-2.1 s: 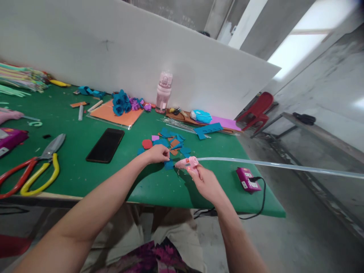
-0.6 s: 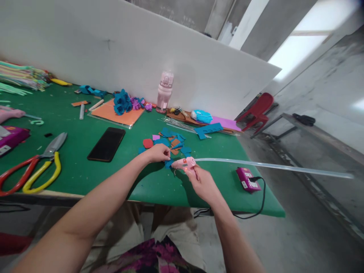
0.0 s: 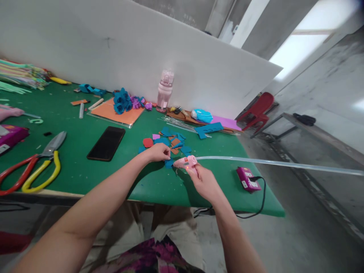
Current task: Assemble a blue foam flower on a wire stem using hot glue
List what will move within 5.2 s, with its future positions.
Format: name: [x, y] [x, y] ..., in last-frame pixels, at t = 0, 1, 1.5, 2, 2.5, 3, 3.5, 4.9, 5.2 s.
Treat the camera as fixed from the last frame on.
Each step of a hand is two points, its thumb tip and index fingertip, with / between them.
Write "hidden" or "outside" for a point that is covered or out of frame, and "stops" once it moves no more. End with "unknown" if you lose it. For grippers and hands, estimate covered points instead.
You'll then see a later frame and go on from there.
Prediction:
pink hot glue gun: [188, 162] [208, 162] [198, 163] [204, 167] stops
blue foam flower on wire stem: hidden [165, 141] [172, 129] [166, 123] [171, 123] [176, 129] [176, 128] [177, 134] [176, 134]
blue foam petal piece: [169, 163] [171, 162] [172, 151] [165, 144] [181, 134] stops
left hand: [169, 159]/[168, 160] [172, 157]/[170, 157] [172, 145]/[170, 146] [166, 136]/[164, 137] [170, 133]/[168, 135] [174, 135]/[176, 138] [176, 138]/[173, 141] [177, 144]/[175, 147] [176, 144]/[175, 146]
right hand: [189, 169]/[186, 166] [209, 163]/[208, 168] [203, 151]/[199, 156] [170, 140]/[170, 142] [185, 136]/[184, 137] [187, 135]/[186, 137] [187, 135]/[186, 138] [183, 136]/[182, 137] [183, 136]/[182, 137]

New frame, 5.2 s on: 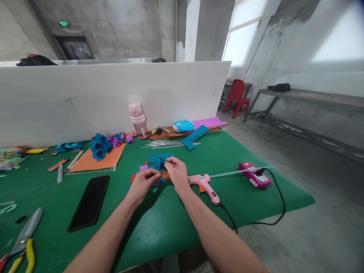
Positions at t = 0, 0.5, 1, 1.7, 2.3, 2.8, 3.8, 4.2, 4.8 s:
blue foam petal piece: [162, 162] [161, 162] [160, 163] [160, 165] [159, 165] [159, 164] [154, 163] stops
left hand: [162, 174]/[162, 176] [161, 174]/[161, 176] [160, 174]/[160, 175] [160, 174]/[161, 176] [159, 173]/[160, 174] [160, 174]/[160, 174] [159, 173]/[160, 174] [158, 174]/[160, 173] [151, 169]/[152, 168]
right hand: [165, 163]/[165, 164] [164, 163]/[165, 165] [163, 164]/[161, 166] [163, 163]/[161, 169] [163, 163]/[162, 168] [162, 162]/[160, 164] [154, 170]/[158, 163] [156, 170]/[159, 162] [153, 173]/[158, 167]

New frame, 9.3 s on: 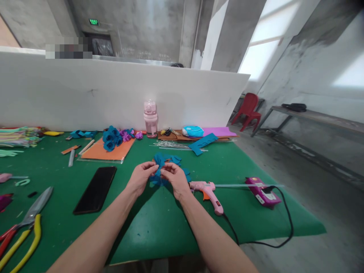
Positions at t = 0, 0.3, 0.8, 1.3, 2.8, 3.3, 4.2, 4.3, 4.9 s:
blue foam flower on wire stem: [160, 162] [160, 161] [160, 161] [159, 161] [160, 161] [160, 161] [163, 169] stops

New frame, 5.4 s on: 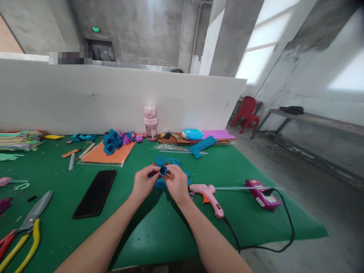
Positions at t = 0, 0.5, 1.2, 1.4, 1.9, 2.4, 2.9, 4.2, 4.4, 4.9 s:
pink hot glue gun: [208, 193] [208, 193] [208, 193] [208, 193] [208, 193] [208, 193] [208, 193] [191, 179] [190, 177] [186, 177]
blue foam flower on wire stem: [163, 171] [153, 162] [154, 162] [156, 163] [158, 164] [152, 160] [157, 163] [157, 168] stops
right hand: [162, 173]/[160, 170] [167, 168]/[164, 169] [165, 168]/[162, 166] [163, 169]/[160, 167] [159, 173]/[160, 170] [164, 174]/[160, 176] [165, 184]/[161, 186] [191, 187]/[187, 183] [187, 187]/[186, 179] [184, 188]/[182, 178]

